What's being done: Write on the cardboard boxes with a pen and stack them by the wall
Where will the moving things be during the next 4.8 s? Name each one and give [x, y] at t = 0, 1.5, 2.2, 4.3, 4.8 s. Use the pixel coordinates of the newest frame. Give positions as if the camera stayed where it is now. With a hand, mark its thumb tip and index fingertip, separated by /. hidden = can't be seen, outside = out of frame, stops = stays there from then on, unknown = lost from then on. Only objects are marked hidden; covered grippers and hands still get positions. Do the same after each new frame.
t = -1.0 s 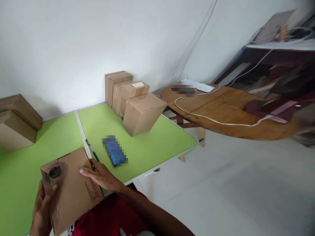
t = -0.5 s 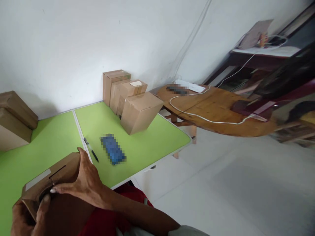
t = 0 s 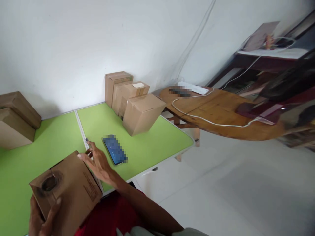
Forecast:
cardboard box with round hole: hidden [95, 181] [73, 184] hidden [85, 154]
black and silver pen: [89, 144] [107, 147] [95, 145] hidden hidden
smartphone: [115, 149] [115, 149] [115, 149] [84, 153] [106, 141]
right hand: [78, 161]/[84, 145] [95, 148]/[94, 152] [94, 152]/[96, 155] [82, 161]/[81, 153] [111, 138]/[103, 143]

